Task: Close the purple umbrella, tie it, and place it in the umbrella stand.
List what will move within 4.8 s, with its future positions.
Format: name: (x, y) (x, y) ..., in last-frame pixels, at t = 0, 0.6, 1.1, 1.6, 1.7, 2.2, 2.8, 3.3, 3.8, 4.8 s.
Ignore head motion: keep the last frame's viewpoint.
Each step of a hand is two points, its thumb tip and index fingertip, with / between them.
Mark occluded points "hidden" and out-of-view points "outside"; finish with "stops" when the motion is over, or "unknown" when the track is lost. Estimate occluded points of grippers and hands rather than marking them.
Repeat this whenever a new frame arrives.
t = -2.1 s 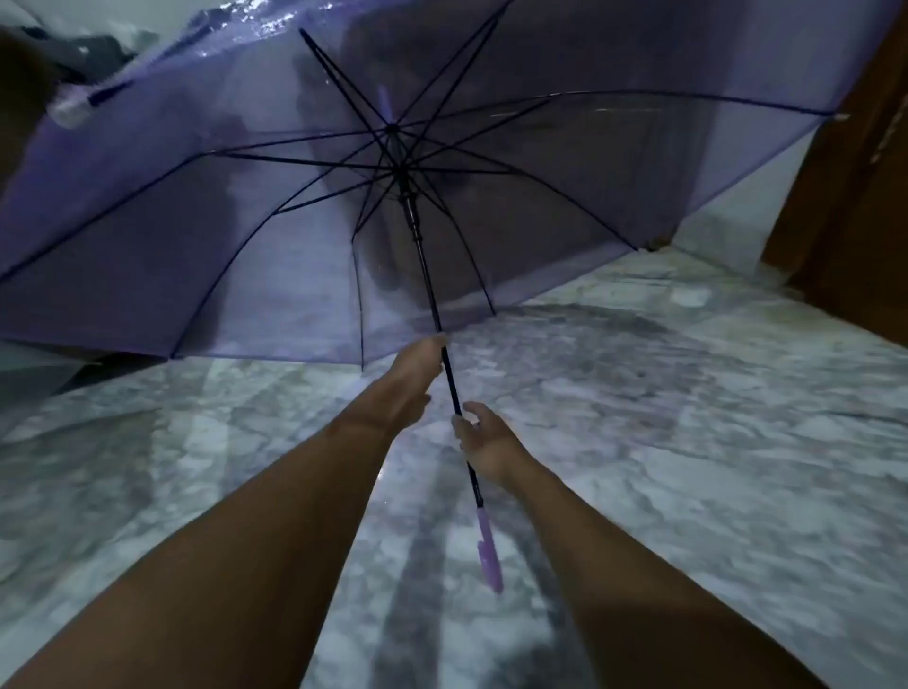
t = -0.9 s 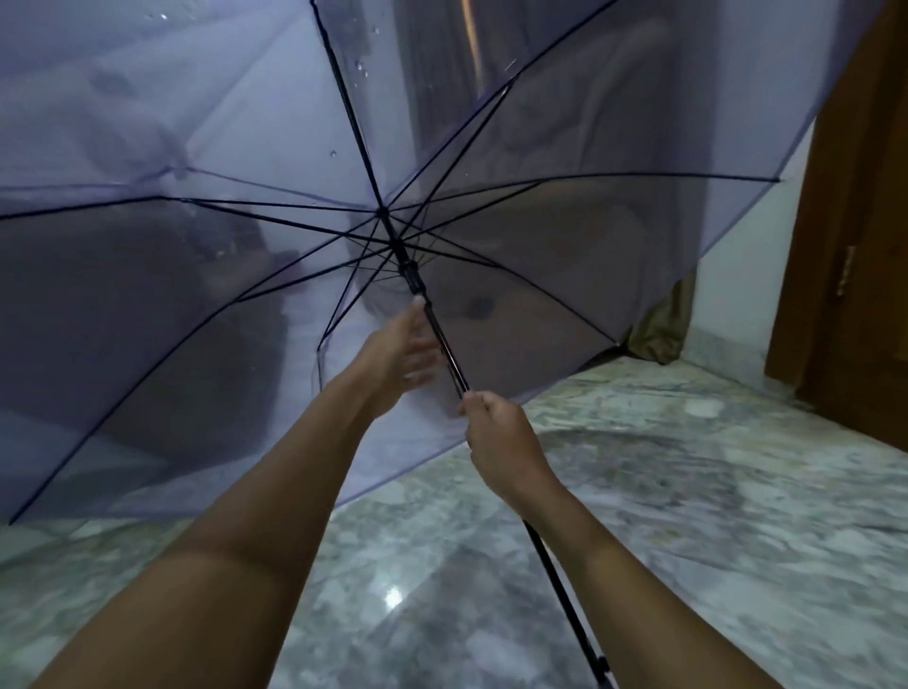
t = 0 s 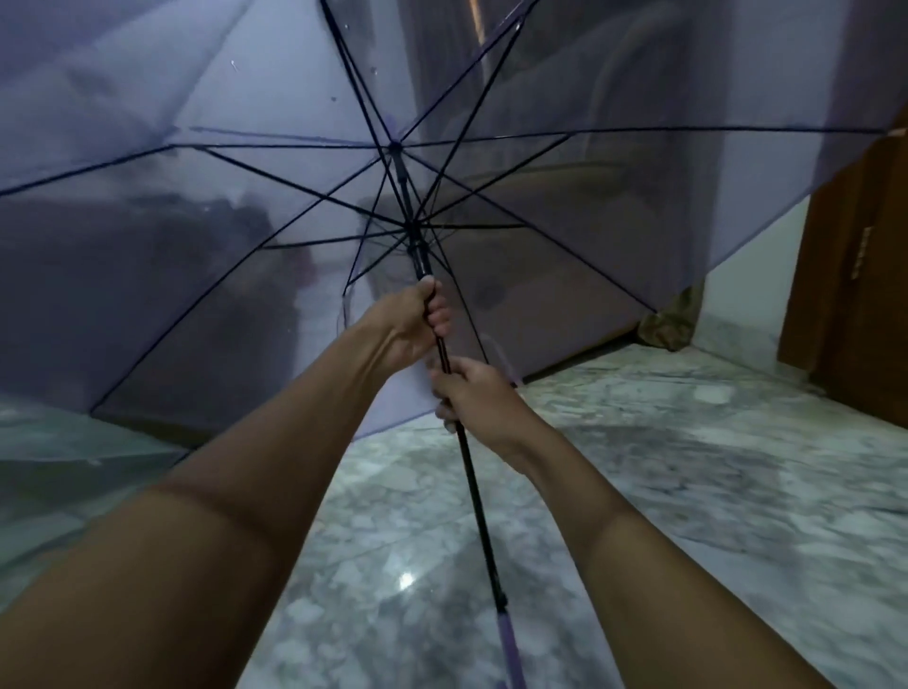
translucent purple umbrella: (414, 234) (433, 221) (386, 216) (441, 225) (441, 234) (428, 270) (410, 303) (444, 273) (450, 265) (432, 286)
left hand: (431, 283)/(435, 295) (463, 294)/(471, 311) (412, 260)/(415, 272) (470, 304)/(487, 319) (478, 310)/(499, 323) (485, 333)/(499, 342) (475, 352)/(490, 355) (497, 332)/(518, 345) (496, 328)/(514, 342) (399, 246)/(371, 255)
right hand: (429, 372)/(435, 383) (461, 340)/(466, 379) (436, 435)/(447, 461) (468, 365)/(465, 393) (481, 364)/(467, 387) (510, 374)/(496, 400) (514, 387)/(531, 424) (508, 357)/(501, 395) (503, 356)/(497, 388) (506, 368)/(521, 410)

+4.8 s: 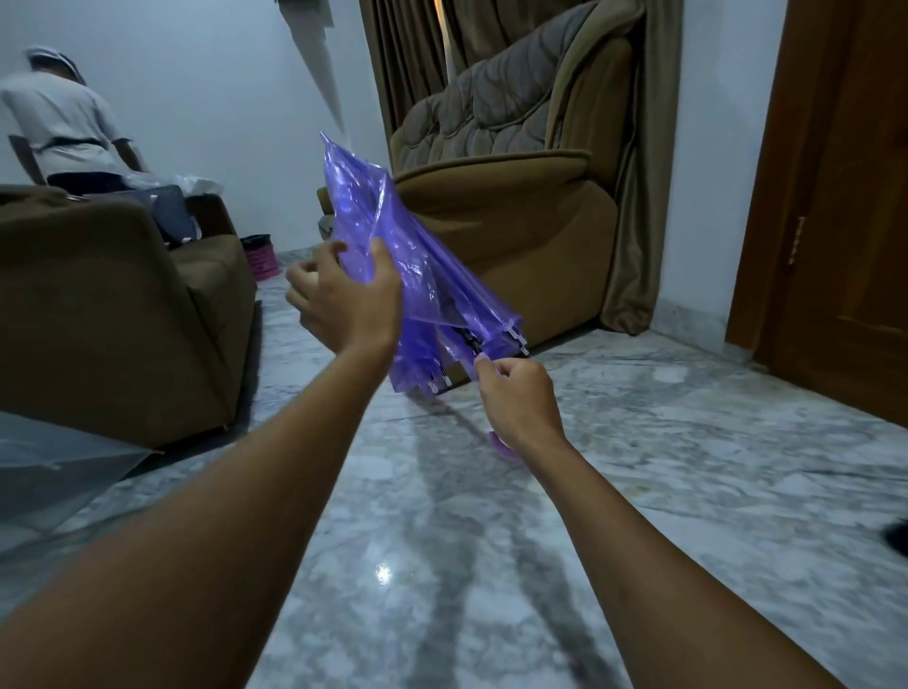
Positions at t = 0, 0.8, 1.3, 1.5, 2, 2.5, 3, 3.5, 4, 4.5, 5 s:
translucent purple umbrella: (409, 277) (377, 242) (413, 190) (406, 100) outside hidden hidden hidden hidden hidden hidden
left hand: (375, 237)/(346, 246) (428, 266)/(424, 274) (477, 184)/(479, 232) (479, 119)/(386, 88) outside unknown
right hand: (481, 355)/(497, 394) (475, 279)/(508, 254) (508, 274)/(500, 266) (539, 163)/(527, 146) outside unknown

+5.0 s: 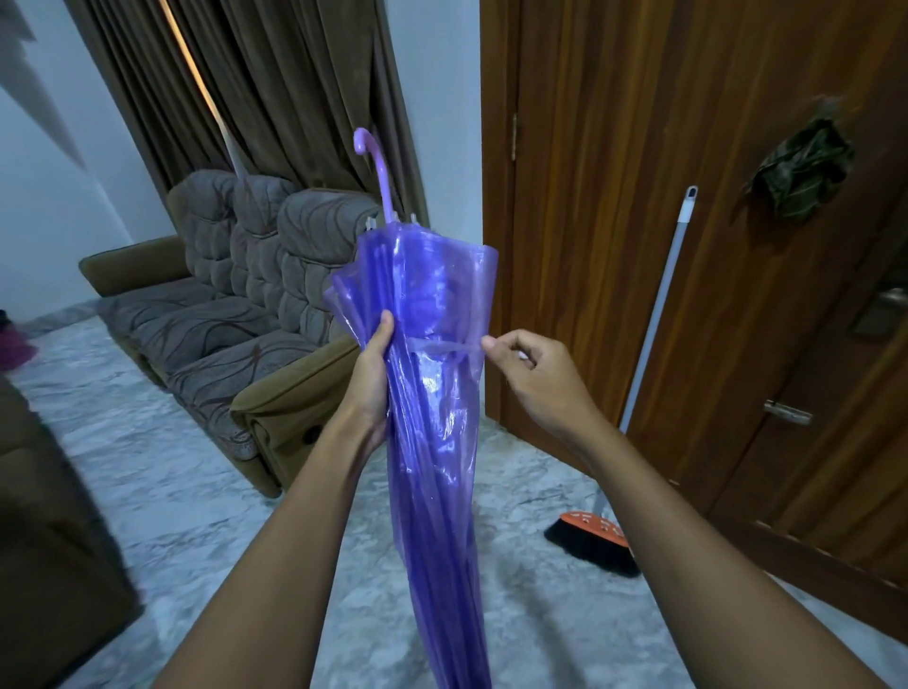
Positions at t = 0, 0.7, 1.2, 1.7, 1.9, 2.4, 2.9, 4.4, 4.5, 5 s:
translucent purple umbrella: (428, 433) (437, 431) (434, 431) (404, 431) (394, 432) (388, 415) (404, 426) (409, 436) (413, 435) (417, 439)
left hand: (395, 314)/(437, 332) (417, 316)/(435, 332) (414, 325)/(451, 346) (412, 327)/(424, 343) (439, 394)/(424, 354) (386, 370)/(394, 356) (411, 379)/(388, 333) (426, 391)/(417, 327) (419, 392)/(421, 334) (424, 386)/(430, 334)
right hand: (485, 336)/(490, 366) (451, 355)/(453, 371) (453, 340)/(453, 361) (428, 353)/(461, 369) (421, 350)/(453, 368) (439, 356)/(447, 358) (432, 337)/(439, 369) (434, 339)/(420, 362) (443, 340)/(432, 349) (437, 350)/(430, 367)

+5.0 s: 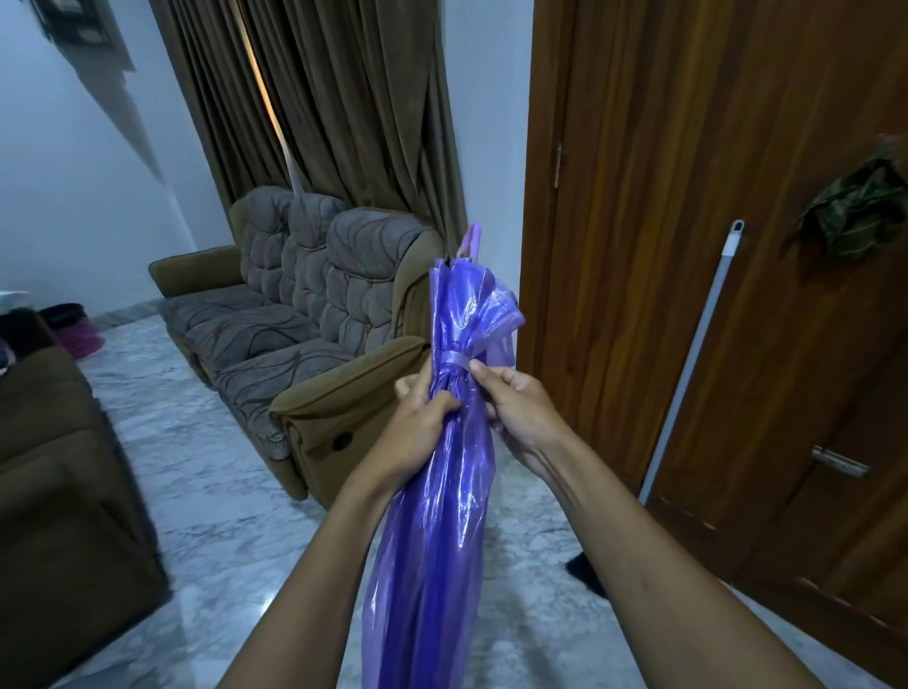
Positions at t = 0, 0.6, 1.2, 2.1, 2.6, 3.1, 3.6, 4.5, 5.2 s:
translucent purple umbrella: (447, 448) (452, 449) (445, 438) (428, 439) (441, 434) (440, 442) stops
left hand: (457, 397)/(466, 349) (497, 412)/(452, 340) (451, 397)/(441, 332) (440, 392)/(429, 330) (451, 392)/(436, 337) (476, 408)/(422, 336) (444, 396)/(419, 338) (435, 396)/(407, 340) (464, 403)/(426, 323)
right hand: (471, 365)/(463, 380) (472, 359)/(476, 379) (468, 357)/(465, 366) (452, 357)/(447, 357) (454, 351)/(471, 360) (446, 353)/(452, 367) (452, 354)/(452, 359) (450, 357)/(456, 361) (448, 358)/(455, 369)

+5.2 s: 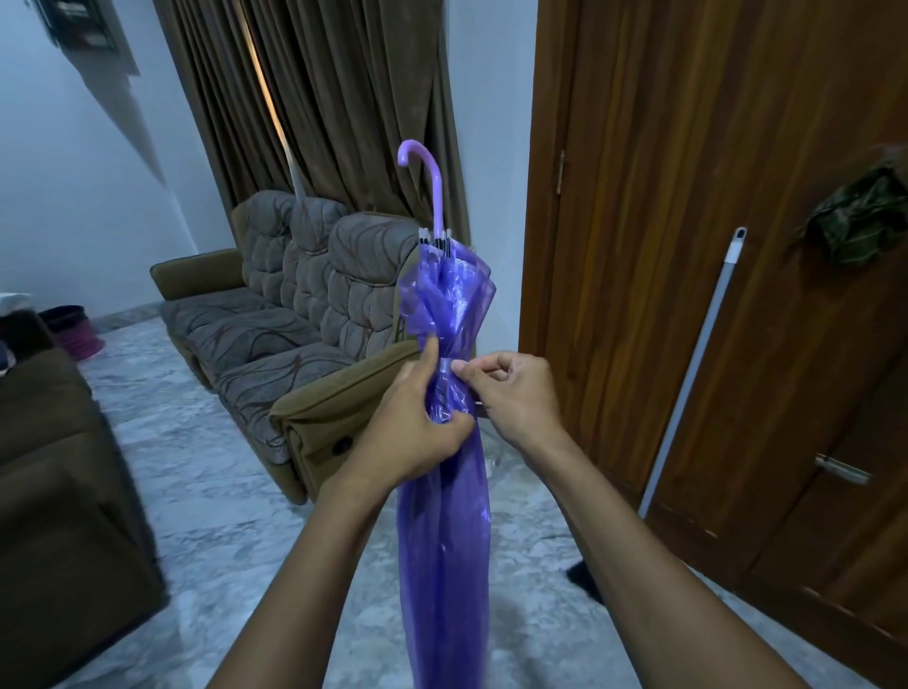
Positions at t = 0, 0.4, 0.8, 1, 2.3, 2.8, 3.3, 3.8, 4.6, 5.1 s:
translucent purple umbrella: (444, 452) (427, 442) (431, 448) (437, 449) (429, 460) (437, 457) (441, 442) (449, 461) (435, 454) (430, 458)
left hand: (470, 410)/(432, 329) (456, 398)/(421, 328) (467, 406)/(424, 343) (459, 405)/(430, 332) (469, 419)/(437, 345) (452, 408)/(448, 359) (476, 421)/(428, 332) (457, 422)/(441, 357) (454, 414)/(429, 346) (485, 423)/(440, 355)
right hand: (454, 365)/(461, 376) (463, 367)/(463, 362) (460, 366)/(462, 369) (448, 362)/(452, 366) (456, 377)/(456, 386) (462, 378)/(463, 383) (454, 371)/(459, 378) (463, 388)/(463, 387) (464, 378)/(463, 379) (462, 378)/(467, 384)

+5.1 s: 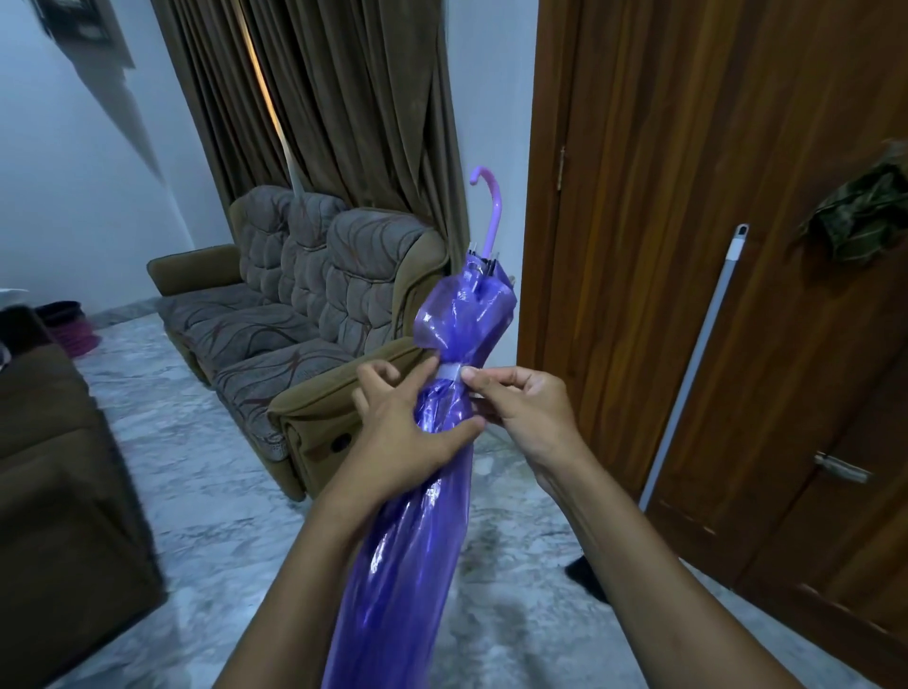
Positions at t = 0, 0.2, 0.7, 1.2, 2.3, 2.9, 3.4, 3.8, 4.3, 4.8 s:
translucent purple umbrella: (430, 457) (431, 457) (437, 452) (433, 451) (438, 458) (441, 457) (450, 456) (455, 456) (468, 460) (572, 490)
left hand: (486, 422)/(440, 353) (470, 416)/(453, 364) (465, 408)/(449, 347) (451, 405)/(437, 351) (440, 400)/(436, 374) (444, 405)/(445, 378) (451, 401)/(458, 379) (475, 407)/(465, 370) (488, 413)/(485, 379) (609, 440)/(599, 400)
right hand: (462, 376)/(468, 382) (459, 374)/(465, 376) (471, 371)/(475, 373) (461, 371)/(464, 373) (463, 373)/(458, 373) (465, 375)/(452, 392) (464, 374)/(455, 379) (478, 368)/(468, 373) (486, 385)/(496, 375) (633, 422)/(628, 403)

